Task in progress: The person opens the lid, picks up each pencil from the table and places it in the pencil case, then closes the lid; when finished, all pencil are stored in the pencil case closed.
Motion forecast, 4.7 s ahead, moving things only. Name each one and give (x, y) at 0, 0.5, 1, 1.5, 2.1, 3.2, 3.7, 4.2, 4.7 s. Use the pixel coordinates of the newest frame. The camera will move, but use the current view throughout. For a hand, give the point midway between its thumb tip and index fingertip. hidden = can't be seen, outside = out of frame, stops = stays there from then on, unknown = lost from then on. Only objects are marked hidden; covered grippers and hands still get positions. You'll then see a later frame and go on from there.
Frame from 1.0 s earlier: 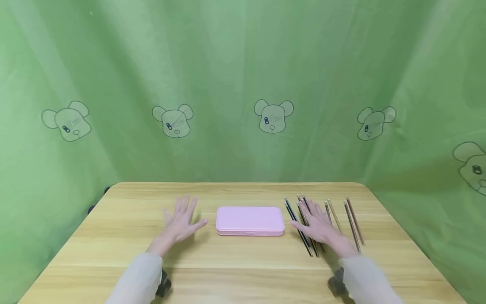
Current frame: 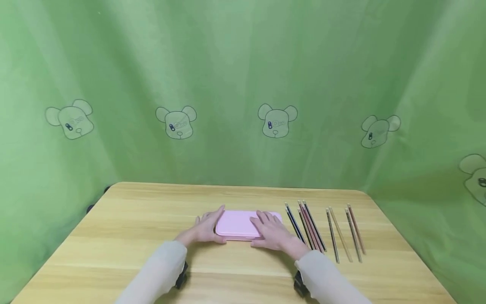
right hand: (262, 228) (262, 228) (260, 228) (261, 226) (262, 223) (286, 199) (284, 215) (284, 214) (294, 215)

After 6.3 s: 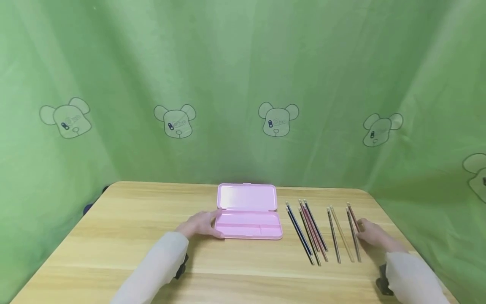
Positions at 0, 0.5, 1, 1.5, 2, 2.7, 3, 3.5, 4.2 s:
red pencil: (357, 227) (340, 217) (324, 207) (286, 209) (250, 217) (247, 221) (247, 222) (248, 224) hidden

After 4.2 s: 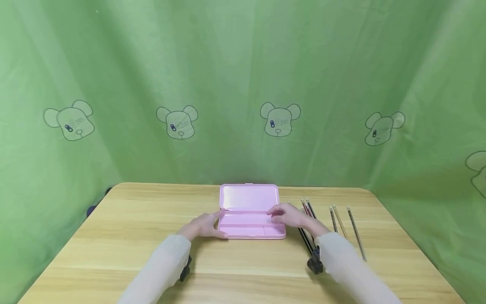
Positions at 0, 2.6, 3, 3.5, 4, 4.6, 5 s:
black and white patterned pencil: (357, 234) (356, 221) (330, 210) (290, 210) (257, 217) (248, 222) (249, 223)
right hand: (281, 215) (369, 225) (345, 215) (307, 215) (282, 218) (269, 219) (267, 220)

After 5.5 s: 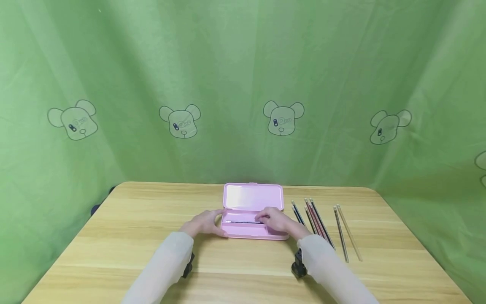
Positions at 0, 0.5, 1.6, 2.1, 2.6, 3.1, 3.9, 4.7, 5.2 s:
pale yellow pencil: (349, 232) (349, 232) (349, 232) (349, 232) (350, 233) (350, 230) (317, 213) (272, 213) (252, 217)
right hand: (269, 218) (277, 215) (332, 218) (352, 223) (357, 227) (360, 226) (330, 214) (290, 214) (274, 216)

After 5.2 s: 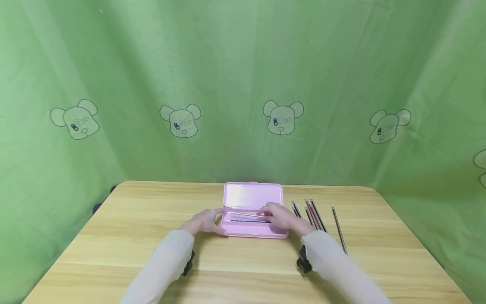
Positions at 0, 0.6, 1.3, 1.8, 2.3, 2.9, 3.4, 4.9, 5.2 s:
black and white patterned pencil: (340, 232) (340, 232) (340, 232) (340, 232) (340, 232) (340, 232) (340, 232) (325, 213) (312, 206)
right hand: (273, 215) (269, 217) (268, 217) (276, 216) (298, 212) (328, 215) (344, 222) (343, 217) (331, 212)

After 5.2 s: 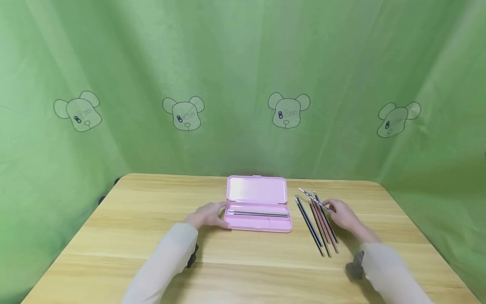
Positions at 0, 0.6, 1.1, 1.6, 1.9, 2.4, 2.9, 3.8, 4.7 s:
black and white patterned pencil: (319, 203) (291, 202) (268, 203) (254, 207) (253, 208) (253, 210) (257, 211) stops
right hand: (335, 207) (308, 204) (289, 205) (274, 206) (269, 207) (268, 209) (274, 206) (301, 207) (331, 211)

